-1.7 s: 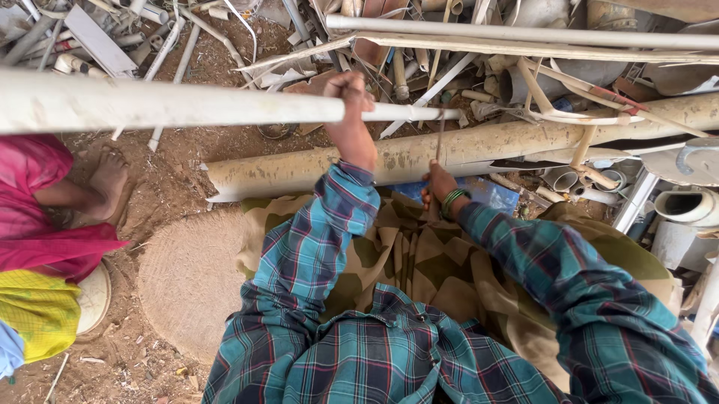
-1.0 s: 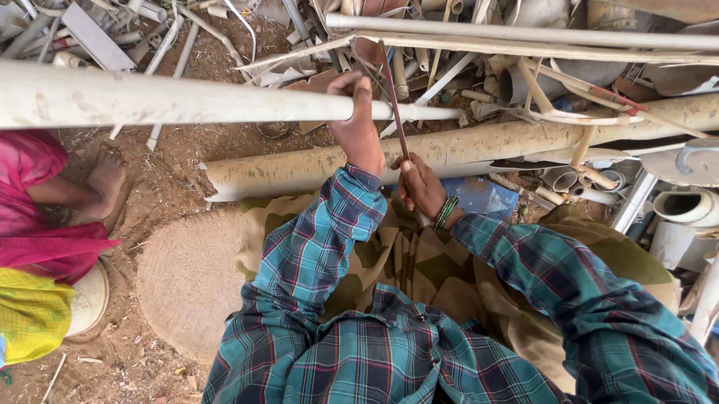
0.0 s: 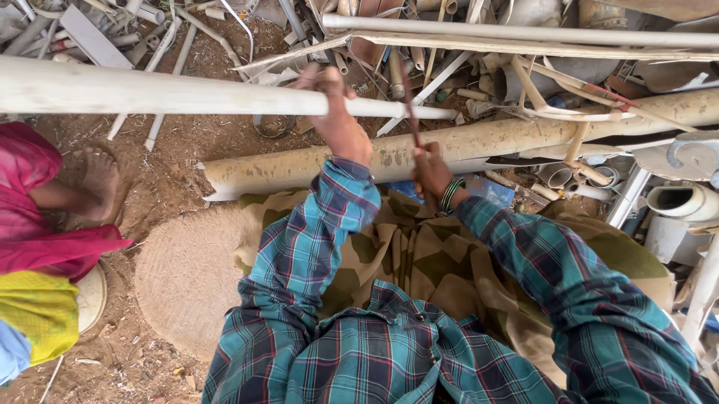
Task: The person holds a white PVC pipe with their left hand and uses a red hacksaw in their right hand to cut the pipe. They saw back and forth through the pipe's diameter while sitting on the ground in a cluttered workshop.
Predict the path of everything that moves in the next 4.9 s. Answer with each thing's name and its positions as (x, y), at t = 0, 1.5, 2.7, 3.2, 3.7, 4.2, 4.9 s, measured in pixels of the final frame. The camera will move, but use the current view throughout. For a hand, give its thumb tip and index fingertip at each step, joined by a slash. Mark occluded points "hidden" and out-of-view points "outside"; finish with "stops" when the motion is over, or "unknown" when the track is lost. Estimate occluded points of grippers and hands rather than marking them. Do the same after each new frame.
long white PVC pipe: (228, 98) (214, 88) (220, 81) (221, 61) (223, 58) (219, 56) (228, 51)
red hacksaw blade: (411, 118) (428, 132) (411, 116) (426, 125) (432, 136) (434, 144) (393, 113)
left hand: (331, 71)/(316, 65) (350, 74)/(352, 62) (331, 67)/(319, 54) (351, 72)/(349, 56) (349, 66)/(347, 55) (347, 68)/(343, 60) (356, 71)/(340, 56)
right hand: (417, 148)/(422, 150) (416, 157)/(420, 160) (414, 156)/(418, 147) (422, 157)/(424, 151) (422, 159)/(419, 166) (420, 161)/(420, 167) (399, 166)/(395, 161)

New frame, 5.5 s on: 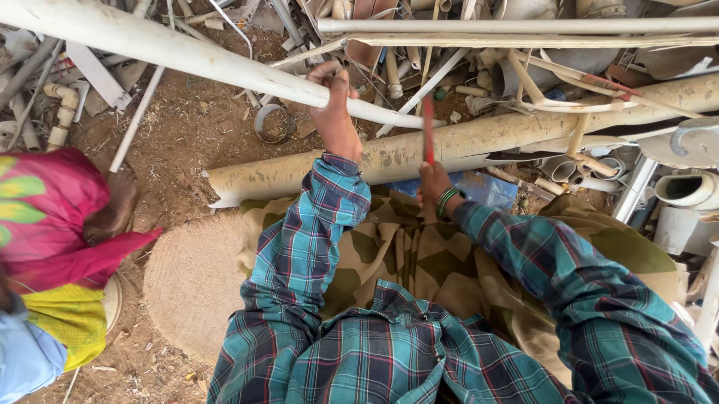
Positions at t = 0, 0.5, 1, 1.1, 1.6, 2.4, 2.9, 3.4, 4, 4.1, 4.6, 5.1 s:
long white PVC pipe: (222, 65) (224, 62) (225, 69) (226, 75) (232, 91) (225, 79) (220, 91) (218, 100) (231, 56) (209, 117) (215, 75) (296, 74)
red hacksaw blade: (428, 139) (429, 142) (428, 140) (413, 127) (405, 123) (424, 136) (423, 142) (411, 123) (418, 76) (421, 107) (425, 115) (447, 94)
left hand: (345, 72)/(336, 64) (347, 72)/(333, 61) (353, 73)/(348, 66) (350, 73)/(345, 64) (351, 81)/(331, 67) (359, 83)/(347, 73) (335, 80)/(304, 74) (341, 81)/(333, 77) (419, 98)/(416, 80) (397, 97)/(375, 82) (402, 91)/(398, 74) (329, 53)/(322, 35)
right hand: (420, 160)/(418, 167) (420, 164)/(423, 169) (419, 161)/(419, 170) (414, 161)/(410, 165) (409, 159)/(408, 165) (419, 157)/(422, 166) (418, 161)/(418, 171) (413, 148)/(414, 161) (421, 136)/(417, 141) (422, 141)/(419, 154) (421, 147)/(420, 158) (445, 135)/(443, 139)

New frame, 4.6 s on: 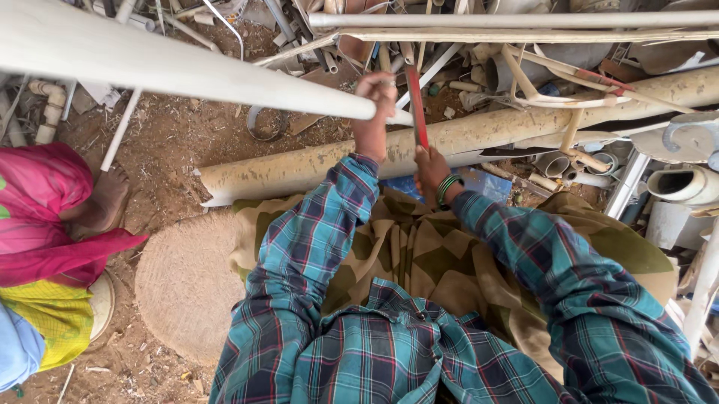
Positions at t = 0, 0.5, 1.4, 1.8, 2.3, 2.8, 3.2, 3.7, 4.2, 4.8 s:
long white PVC pipe: (208, 75) (289, 74) (295, 69) (275, 65) (258, 54) (252, 49) (242, 56) (232, 54) (255, 50) (247, 65)
red hacksaw blade: (418, 116) (440, 94) (470, 109) (473, 106) (480, 109) (473, 111) (450, 109) (449, 128) (438, 144) (431, 99)
left hand: (396, 91)/(391, 75) (322, 53)/(315, 36) (325, 45)/(335, 31) (332, 49)/(349, 41) (330, 49)/(349, 42) (306, 35)/(321, 31) (310, 38)/(306, 37) (328, 40)/(328, 43) (317, 45)/(319, 43) (303, 46)/(307, 44)
right hand: (415, 147)/(414, 158) (438, 135)/(436, 138) (457, 135)/(452, 145) (462, 132)/(456, 143) (466, 132)/(461, 143) (457, 136)/(454, 141) (438, 137)/(441, 138) (434, 149)/(432, 154) (426, 154)/(425, 164) (419, 134)/(426, 136)

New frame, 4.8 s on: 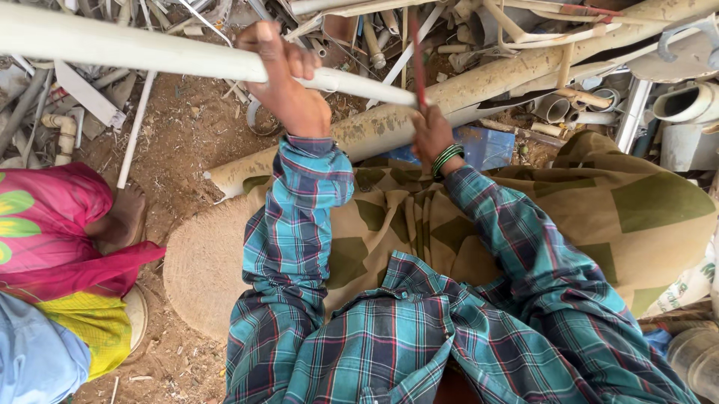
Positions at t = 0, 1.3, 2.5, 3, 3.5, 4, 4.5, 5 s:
long white PVC pipe: (219, 62) (218, 52) (205, 43) (209, 26) (215, 23) (215, 30) (212, 50) (219, 21)
red hacksaw blade: (419, 73) (426, 85) (395, 56) (396, 62) (390, 67) (391, 67) (378, 63) (370, 66)
left hand: (269, 34)/(275, 32) (303, 26)/(309, 29) (316, 28)/(322, 31) (324, 27)/(306, 3) (321, 24)/outside (316, 26)/(313, 14) (287, 27)/(285, 26) (305, 20)/outside
right hand: (411, 110)/(419, 112) (419, 109)/(431, 96) (407, 119)/(409, 115) (402, 125)/(406, 116) (399, 125)/(401, 118) (398, 124)/(404, 110) (391, 126)/(395, 115) (385, 128)/(390, 120)

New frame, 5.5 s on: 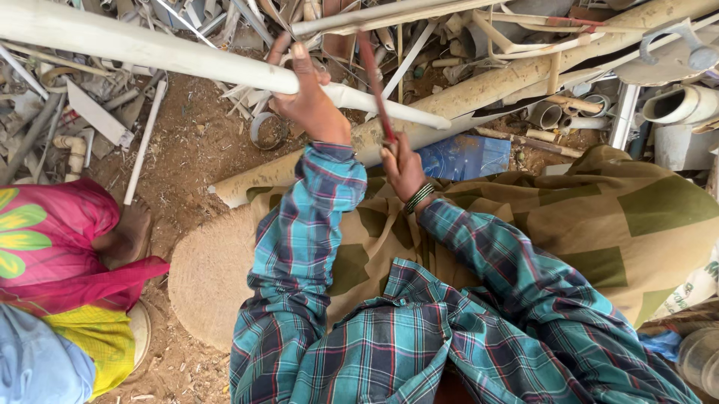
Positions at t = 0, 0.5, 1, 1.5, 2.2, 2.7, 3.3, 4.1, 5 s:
long white PVC pipe: (230, 67) (276, 51) (291, 51) (296, 48) (245, 45) (232, 45) (229, 38) (221, 44) (218, 50)
red hacksaw blade: (376, 92) (386, 94) (401, 81) (393, 86) (444, 125) (441, 127) (410, 107) (437, 126) (432, 124)
left hand: (297, 50)/(285, 39) (321, 55)/(285, 35) (316, 53)/(282, 29) (306, 61)/(290, 29) (296, 55)/(277, 36) (283, 56)/(282, 30) (300, 59)/(312, 43) (292, 65)/(307, 38) (292, 58)/(296, 35)
right hand: (388, 151)/(393, 141) (391, 152)/(395, 141) (399, 134)/(402, 127) (392, 138)/(399, 123) (418, 146)/(426, 146) (420, 144)/(429, 146) (407, 142)/(408, 134) (419, 140)/(426, 142) (423, 145)/(424, 140)

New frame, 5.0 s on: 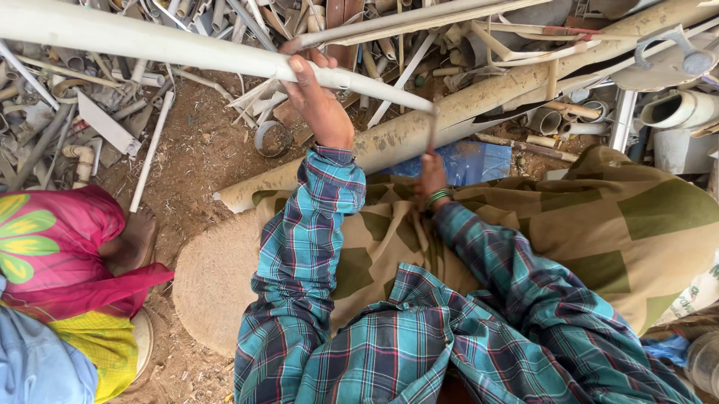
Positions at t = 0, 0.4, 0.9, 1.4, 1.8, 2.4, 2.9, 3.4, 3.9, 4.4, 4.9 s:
long white PVC pipe: (225, 56) (227, 60) (240, 49) (261, 56) (291, 52) (285, 55) (305, 61) (304, 61) (285, 57) (265, 59) (279, 57)
red hacksaw blade: (433, 129) (412, 120) (425, 128) (423, 120) (407, 110) (433, 134) (437, 135) (432, 129) (434, 128) (428, 125) (423, 120)
left hand: (297, 63)/(301, 42) (302, 61)/(297, 43) (285, 64)/(282, 40) (298, 64)/(301, 51) (317, 68)/(314, 41) (304, 62)/(298, 41) (300, 62)/(305, 40) (286, 71)/(310, 44) (284, 68)/(306, 47) (276, 72)/(299, 54) (271, 70)/(297, 44)
right hand: (423, 150)/(425, 145) (410, 147)/(408, 140) (414, 148)/(414, 146) (418, 146)/(418, 141) (406, 151)/(402, 142) (418, 155)/(418, 152) (424, 158)/(424, 161) (421, 151)/(421, 157) (425, 151)/(422, 154) (419, 152)/(418, 150) (419, 153)/(419, 149)

